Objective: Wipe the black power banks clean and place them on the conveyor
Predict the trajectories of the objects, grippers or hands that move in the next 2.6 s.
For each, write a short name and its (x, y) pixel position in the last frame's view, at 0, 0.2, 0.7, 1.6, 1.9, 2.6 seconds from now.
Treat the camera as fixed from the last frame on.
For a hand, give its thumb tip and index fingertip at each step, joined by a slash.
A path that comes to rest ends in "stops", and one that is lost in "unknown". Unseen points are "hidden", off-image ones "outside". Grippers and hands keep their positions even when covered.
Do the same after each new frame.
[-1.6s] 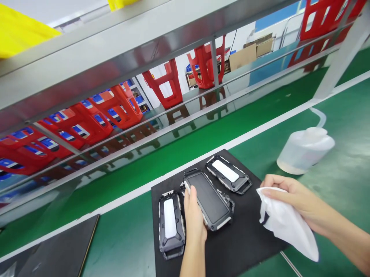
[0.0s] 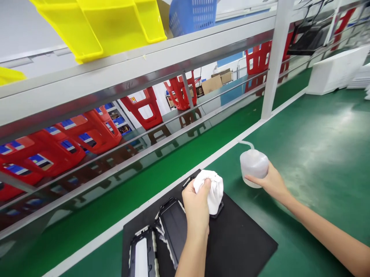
white wiping cloth: (212, 190) (208, 192) (208, 205) (210, 226) (216, 242) (190, 248)
translucent squeeze bottle: (254, 167) (255, 177) (257, 176) (263, 173) (260, 177) (260, 177)
left hand: (209, 178)/(210, 178) (207, 180)/(209, 183) (206, 195)/(208, 202) (207, 212)/(207, 209) (211, 229)/(210, 225) (176, 239)/(163, 236)
right hand: (245, 172)/(254, 158) (250, 184)/(253, 165) (260, 180)/(256, 163) (259, 180)/(259, 163) (231, 237)/(218, 220) (181, 227)/(179, 223)

